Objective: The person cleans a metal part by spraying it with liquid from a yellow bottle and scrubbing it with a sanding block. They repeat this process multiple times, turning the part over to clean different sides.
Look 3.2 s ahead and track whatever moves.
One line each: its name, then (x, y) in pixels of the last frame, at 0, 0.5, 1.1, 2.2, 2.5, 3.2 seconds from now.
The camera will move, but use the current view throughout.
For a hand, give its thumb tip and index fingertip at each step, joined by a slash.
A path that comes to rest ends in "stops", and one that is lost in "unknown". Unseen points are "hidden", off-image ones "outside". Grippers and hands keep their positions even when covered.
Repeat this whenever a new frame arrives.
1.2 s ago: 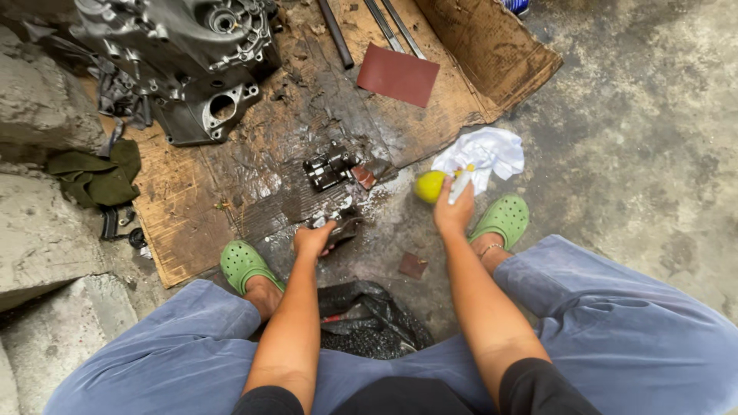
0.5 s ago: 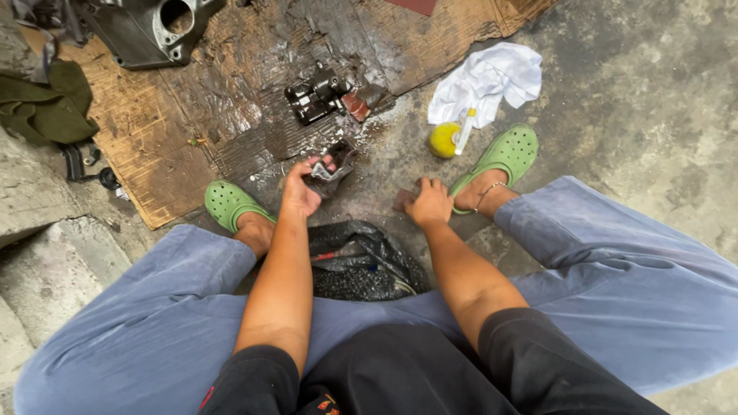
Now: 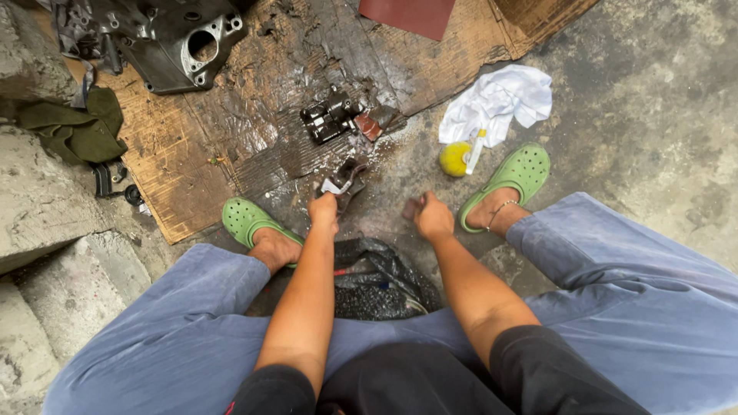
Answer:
curved metal caliper bracket: (343, 184) (346, 181) (343, 183) (353, 91) (349, 75) (348, 73)
small brown sandpaper piece: (412, 209) (393, 171) (387, 194) hidden hidden hidden
left hand: (334, 186)/(328, 180) (338, 185)/(343, 182) (343, 194)/(346, 190) (315, 182)/(365, 87) (308, 178)/(363, 78) (299, 145)/(338, 74)
right hand: (414, 206)/(421, 198) (414, 170)/(399, 167) (388, 187)/(399, 179) (371, 163)/(361, 125) (329, 160)/(306, 134) (378, 187)/(369, 168)

